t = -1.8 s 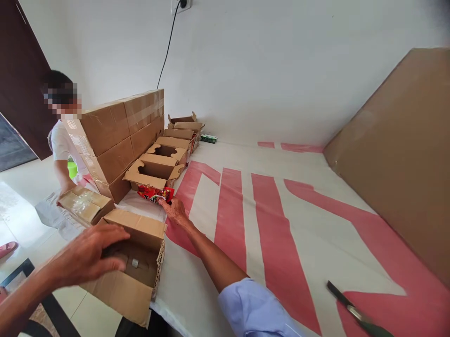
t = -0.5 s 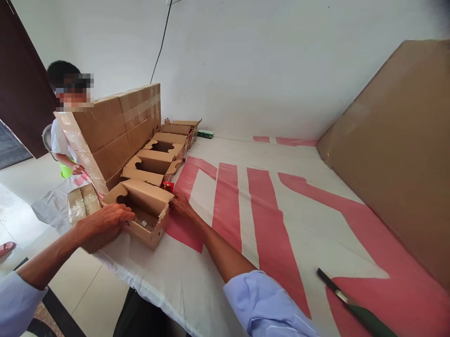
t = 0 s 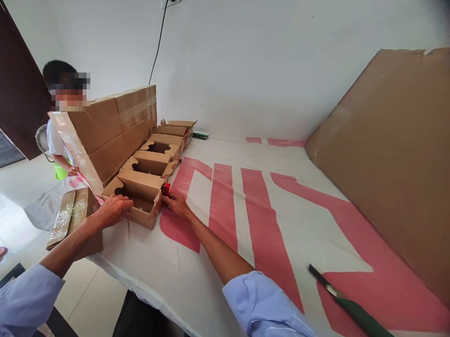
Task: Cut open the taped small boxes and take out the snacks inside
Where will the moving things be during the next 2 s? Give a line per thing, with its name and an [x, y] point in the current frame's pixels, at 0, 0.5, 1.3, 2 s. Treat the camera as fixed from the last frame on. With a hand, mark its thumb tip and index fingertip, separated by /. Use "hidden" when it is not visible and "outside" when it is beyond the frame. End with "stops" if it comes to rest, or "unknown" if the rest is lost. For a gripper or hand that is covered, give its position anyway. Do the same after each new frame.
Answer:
open empty cardboard box: [135, 199] [136, 196] [135, 190] [138, 186]
left hand: [125, 210]/[128, 213] [127, 214]/[125, 196] [135, 209]/[129, 188] [137, 205]/[133, 184]
right hand: [161, 196]/[162, 200] [162, 201]/[161, 196] [217, 260]/[209, 255] [277, 281]/[271, 269]

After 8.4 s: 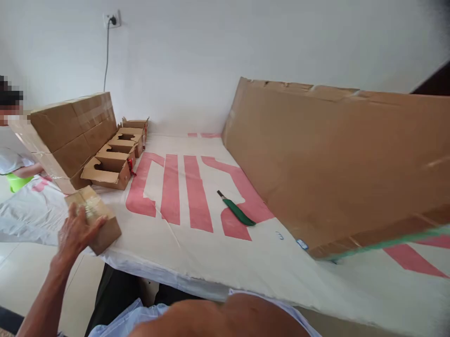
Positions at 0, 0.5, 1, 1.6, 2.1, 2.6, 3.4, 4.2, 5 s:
green utility knife: [237, 211] [237, 211] [237, 211] [237, 211] [230, 209] [208, 207] [152, 202] [133, 210] [128, 209]
small taped cardboard box: [95, 219] [132, 222] [129, 224] [143, 228] [148, 227] [150, 228] [142, 229] stops
left hand: [105, 213]/[91, 210] [119, 225]/[118, 221] [100, 217]/[100, 209] [106, 229]/[109, 223] [110, 223]/[112, 223] [114, 222]/[115, 219] [109, 226]/[114, 217] stops

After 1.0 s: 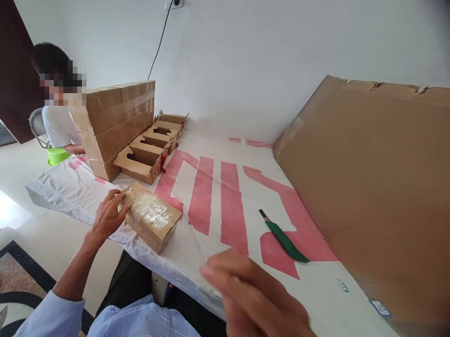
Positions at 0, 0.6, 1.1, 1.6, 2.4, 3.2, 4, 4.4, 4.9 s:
green utility knife: [284, 240] [284, 240] [273, 229] [249, 221] [193, 203] [173, 207] [170, 204] stops
small taped cardboard box: [151, 216] [167, 224] [172, 225] [174, 226] [164, 225] [165, 226] [164, 225] [165, 225] [169, 228]
left hand: [127, 203]/[127, 196] [133, 217]/[136, 211] [137, 212]/[138, 212] [141, 212]/[142, 209] [135, 215]/[140, 207] [140, 214]/[143, 208] [140, 215]/[143, 207] [139, 216]/[144, 207] [136, 224]/[144, 210]
right hand: [216, 269]/[196, 256] [193, 231]/[194, 216] [260, 235]/[265, 234] unknown

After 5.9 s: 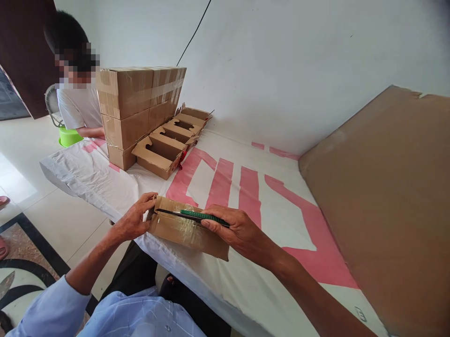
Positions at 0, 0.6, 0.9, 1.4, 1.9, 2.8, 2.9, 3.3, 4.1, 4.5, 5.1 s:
green utility knife: [198, 216] [191, 214] [203, 215] [213, 211] [241, 228] [233, 218] [228, 217] [224, 211] [194, 211] [193, 214] [251, 227]
small taped cardboard box: [188, 228] [187, 226] [193, 225] [194, 221] [202, 229] [191, 226] [188, 226] stops
left hand: [153, 223]/[169, 206] [152, 221]/[171, 205] [155, 219]/[173, 204] [160, 215]/[177, 200] [161, 218]/[179, 205] [161, 216]/[166, 213] [158, 214]/[163, 214] [152, 216]/[164, 209] stops
right hand: [201, 217]/[202, 228] [195, 216]/[195, 221] [205, 216]/[207, 220] [218, 216]/[221, 223] [244, 228]/[247, 239] [234, 222]/[227, 229] [228, 220]/[224, 228] [225, 214]/[223, 225] [198, 215]/[200, 223] [197, 216]/[206, 225] [254, 228]/[261, 242]

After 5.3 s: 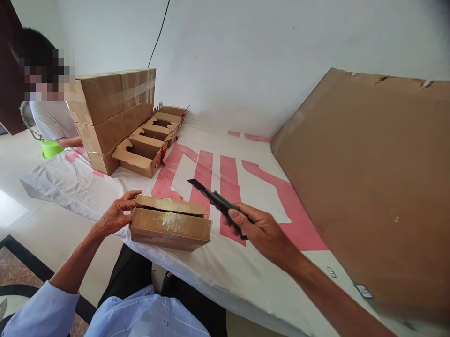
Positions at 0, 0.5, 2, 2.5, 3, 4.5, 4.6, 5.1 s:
green utility knife: [224, 205] [205, 209] [287, 244] stops
small taped cardboard box: [170, 224] [173, 223] [183, 227] [186, 227] [183, 222] [201, 233] stops
yellow snack box: hidden [180, 221] [180, 221] [180, 221] [180, 221] [196, 186] [195, 190] [177, 162]
left hand: [143, 217]/[148, 209] [146, 227]/[148, 195] [158, 242]/[158, 192] [165, 222]/[159, 195] [156, 197]/[151, 191] [173, 196]/[166, 169] [175, 193]/[169, 174] [173, 174]/[162, 170]
right hand: [227, 208]/[226, 223] [210, 210]/[207, 218] [202, 214]/[207, 196] [223, 200]/[215, 196] [203, 206]/[200, 207] [209, 159]/[201, 148] [206, 153]/[199, 143] [192, 168]/[182, 166]

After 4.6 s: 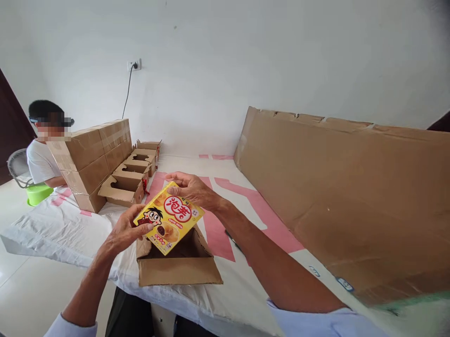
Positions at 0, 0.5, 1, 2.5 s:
yellow snack box: [169, 217] [155, 194] [156, 193] [184, 207]
left hand: [153, 223]/[149, 206] [153, 205]/[145, 202] [155, 203]/[147, 202] [146, 280]/[146, 283]
right hand: [168, 187]/[166, 178] [169, 198]/[162, 197] [168, 196]/[162, 199] [194, 214]/[197, 210]

